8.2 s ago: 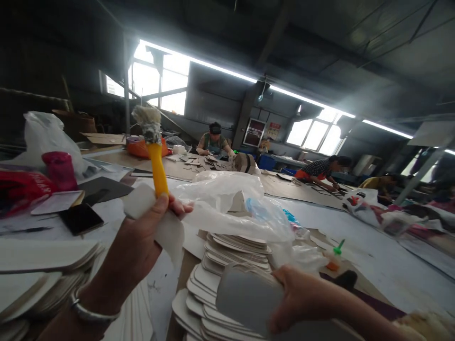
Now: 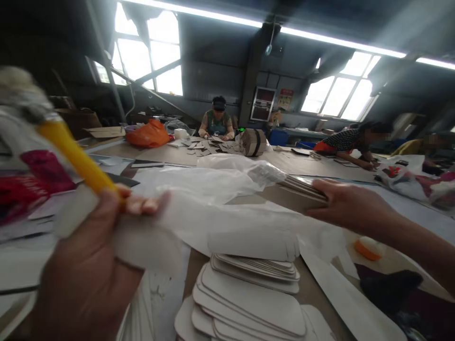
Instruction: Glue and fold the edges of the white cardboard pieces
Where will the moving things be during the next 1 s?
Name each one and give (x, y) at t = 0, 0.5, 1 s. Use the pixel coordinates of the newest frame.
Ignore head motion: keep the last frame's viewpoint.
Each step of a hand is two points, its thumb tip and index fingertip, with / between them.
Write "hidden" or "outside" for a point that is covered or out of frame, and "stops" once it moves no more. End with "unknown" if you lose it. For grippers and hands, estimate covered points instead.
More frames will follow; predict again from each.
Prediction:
translucent plastic sheet: hidden (251, 183) (240, 183)
yellow-handled glue brush: hidden (146, 54) (157, 129)
curved white cardboard piece: hidden (178, 127) (174, 180)
small stack of rounded cardboard pieces: (299, 193) (267, 264) (242, 214)
right hand: (304, 207)/(309, 192) (308, 290)/(299, 269) (250, 227)/(254, 214)

